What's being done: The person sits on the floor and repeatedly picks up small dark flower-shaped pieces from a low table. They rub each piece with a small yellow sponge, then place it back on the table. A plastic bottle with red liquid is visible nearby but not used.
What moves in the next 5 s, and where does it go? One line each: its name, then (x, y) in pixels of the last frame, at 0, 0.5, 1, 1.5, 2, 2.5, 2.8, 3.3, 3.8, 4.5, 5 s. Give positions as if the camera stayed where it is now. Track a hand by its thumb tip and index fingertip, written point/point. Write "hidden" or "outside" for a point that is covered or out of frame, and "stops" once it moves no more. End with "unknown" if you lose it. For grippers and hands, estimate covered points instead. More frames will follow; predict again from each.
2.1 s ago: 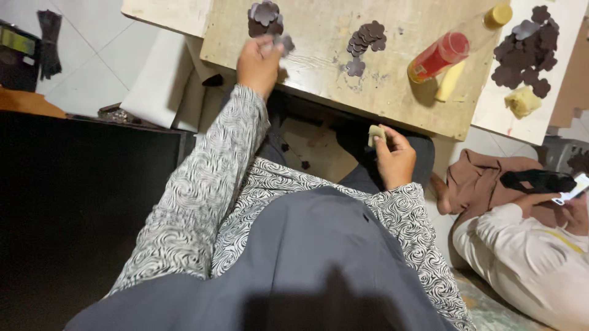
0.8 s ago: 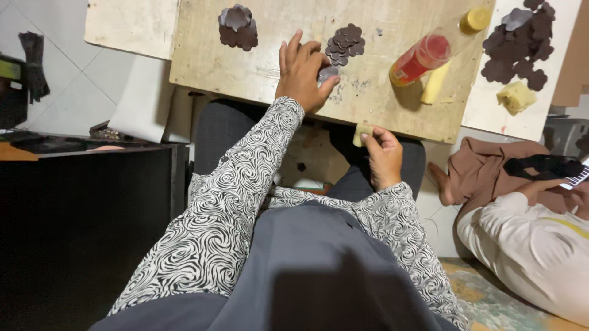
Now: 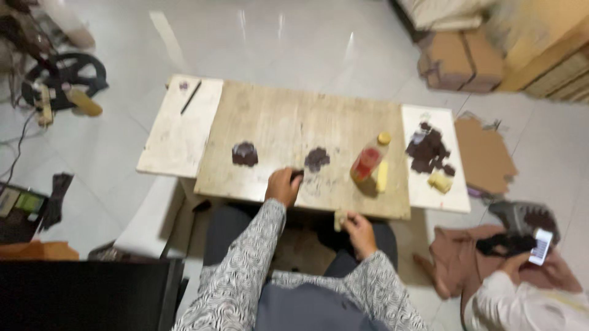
small yellow sponge: (341, 219) (341, 222) (343, 218) (339, 218) (335, 217) (338, 217) (336, 221) (333, 183) (319, 190) (298, 200) (308, 200)
dark flower-shaped piece: (297, 175) (299, 177) (299, 177) (290, 187) (290, 188) (293, 187) (293, 187) (302, 177) (305, 196) (299, 193) (295, 195)
left hand: (305, 172)/(300, 167) (300, 176)/(300, 169) (299, 176)/(298, 171) (297, 182)/(300, 175) (295, 184)/(295, 178) (292, 187)/(293, 180) (293, 187)/(295, 180) (295, 181)/(296, 174) (298, 200)/(305, 189) (295, 199)/(308, 188) (288, 200)/(296, 191)
right hand: (336, 212)/(333, 205) (324, 203)/(324, 190) (326, 201)/(326, 188) (332, 208)/(333, 202) (330, 210)/(332, 203) (330, 205)/(329, 203) (330, 210)/(332, 208) (338, 186)/(337, 172) (317, 196)/(306, 184) (307, 209)/(302, 204) (314, 204)/(311, 198)

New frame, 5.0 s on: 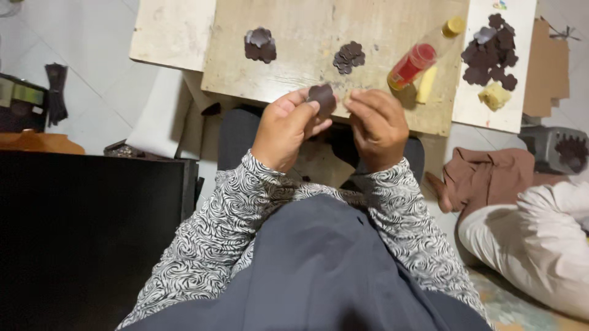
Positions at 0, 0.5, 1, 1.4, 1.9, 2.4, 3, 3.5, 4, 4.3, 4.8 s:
small yellow sponge: (343, 104) (339, 105) (471, 19) (450, 25) (450, 21) (480, 44) (480, 70) (466, 63) (444, 65) (452, 65) (323, 110)
dark flower-shaped piece: (322, 98) (328, 100) (305, 119) (294, 132) (297, 134) (296, 134) (295, 133) (295, 132) (295, 132) (294, 130) (320, 123)
plastic bottle with red label and yellow cap: (421, 57) (421, 57) (421, 57) (418, 59) (417, 57) (425, 30) (410, 68) (425, 84) (417, 82) stops
left hand: (315, 103)/(325, 92) (324, 105)/(338, 98) (301, 118)/(313, 114) (296, 131)/(307, 128) (300, 130)/(310, 128) (299, 128)/(309, 128) (298, 130)/(308, 128) (299, 130)/(309, 127) (299, 130)/(307, 127) (295, 129)/(303, 124) (319, 126)/(333, 114)
right hand: (350, 109)/(348, 100) (344, 115)/(340, 111) (471, 31)/(473, 14) (456, 28)/(457, 11) (438, 32)/(460, 2) (483, 36)/(468, 32) (481, 57)/(473, 56) (459, 67)/(478, 49) (448, 75)/(454, 53) (450, 68)/(465, 49) (336, 125)/(329, 107)

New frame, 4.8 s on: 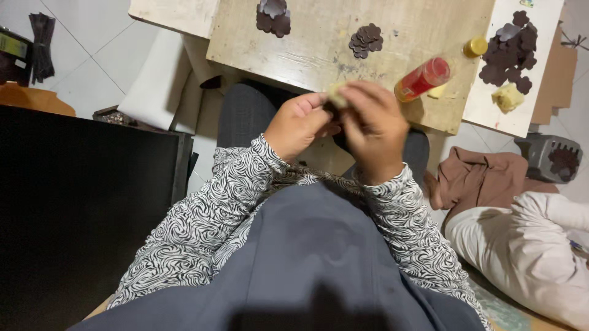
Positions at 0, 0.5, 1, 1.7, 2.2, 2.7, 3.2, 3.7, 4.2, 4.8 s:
small yellow sponge: (337, 94) (335, 97) (329, 106) (326, 107) (342, 96) (326, 107) (317, 116) (329, 110) (335, 108) (325, 129)
dark flower-shaped piece: (329, 108) (325, 101) (320, 99) (320, 96) (324, 110) (319, 102) (319, 100) (316, 105) (322, 109) (314, 121)
left hand: (329, 111)/(345, 100) (323, 112)/(341, 100) (315, 113)/(331, 106) (317, 104)/(336, 99) (315, 116)/(330, 106) (311, 109)/(331, 105) (309, 107)/(327, 99) (303, 110)/(319, 103) (314, 111)/(330, 103) (317, 125)/(313, 81)
right hand: (348, 111)/(345, 91) (346, 115)/(338, 102) (338, 113)/(337, 101) (326, 123)/(325, 114) (344, 107)/(344, 91) (331, 123)/(328, 112) (321, 128)/(318, 119) (334, 118)/(334, 105) (338, 118)/(339, 108) (329, 128)/(325, 120)

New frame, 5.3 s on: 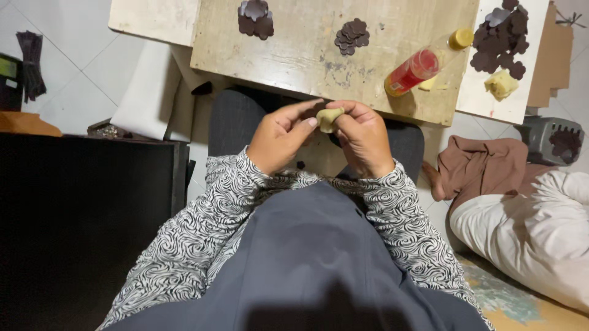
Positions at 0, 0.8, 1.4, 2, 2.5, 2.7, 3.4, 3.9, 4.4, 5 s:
small yellow sponge: (329, 119) (318, 108) (307, 109) (324, 105) (334, 106) (312, 115) (322, 112) (332, 111) (309, 107) (306, 107)
dark flower-shaped piece: (314, 111) (308, 114) (309, 115) (310, 116) (310, 112) (310, 105) (305, 108) (307, 106) (300, 110) (298, 111)
left hand: (314, 120)/(322, 100) (308, 118)/(322, 107) (310, 124)/(326, 113) (304, 118)/(316, 106) (304, 116)/(317, 104) (303, 106)/(325, 101) (293, 108)/(309, 104) (294, 104)/(312, 101) (299, 112)/(313, 105) (299, 112)/(311, 102)
right hand: (335, 115)/(328, 106) (331, 121)/(327, 107) (311, 123)/(307, 113) (330, 112)/(327, 97) (339, 116)/(337, 100) (318, 127)/(316, 116) (324, 124)/(323, 112) (342, 115)/(336, 102) (316, 129)/(312, 110) (309, 128)/(309, 109)

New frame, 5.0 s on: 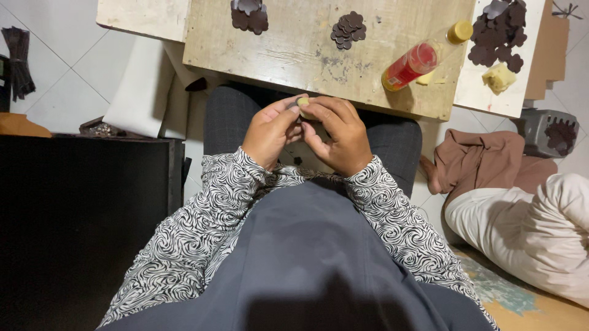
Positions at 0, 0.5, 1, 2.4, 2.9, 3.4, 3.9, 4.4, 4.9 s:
small yellow sponge: (303, 103) (303, 104) (302, 105) (301, 107) (304, 105) (296, 101) (296, 102) (297, 114) (301, 105)
left hand: (295, 108)/(308, 98) (297, 109)/(308, 98) (297, 111)/(307, 100) (296, 114)/(306, 103) (295, 112)/(304, 97) (298, 115)/(311, 100) (301, 119)/(315, 101) (292, 108)/(308, 107) (281, 110)/(298, 105)

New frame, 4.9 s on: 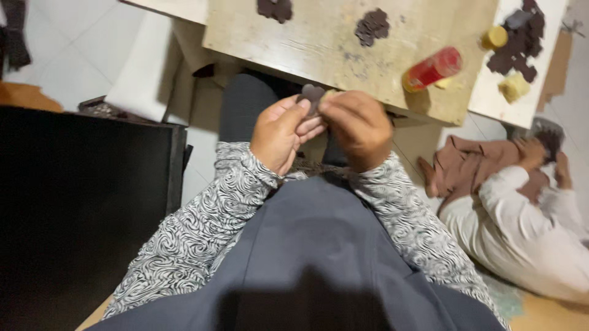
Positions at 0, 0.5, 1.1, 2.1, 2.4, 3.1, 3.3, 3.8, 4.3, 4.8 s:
small yellow sponge: (328, 98) (326, 88) (320, 101) (359, 102) (332, 107) (328, 118) (349, 106) (338, 111) (346, 101) (337, 102)
dark flower-shaped piece: (311, 97) (299, 98) hidden (338, 106) (335, 105) (327, 103) (329, 105) (330, 101) (332, 113) hidden
left hand: (303, 102)/(320, 98) (291, 104)/(307, 98) (315, 104)/(327, 94) (332, 111)/(341, 102) (330, 115)/(340, 107) (320, 104)/(327, 116) (320, 103)/(330, 110) (319, 105)/(331, 111) (330, 113)/(342, 97) (324, 100)/(342, 89)
right hand: (329, 109)/(327, 99) (333, 102)/(329, 86) (329, 117)/(328, 99) (368, 109)/(363, 91) (345, 112)/(339, 98) (332, 135)/(328, 125) (350, 120)/(348, 108) (342, 121)/(343, 112) (353, 112)/(349, 97) (348, 118)/(342, 107)

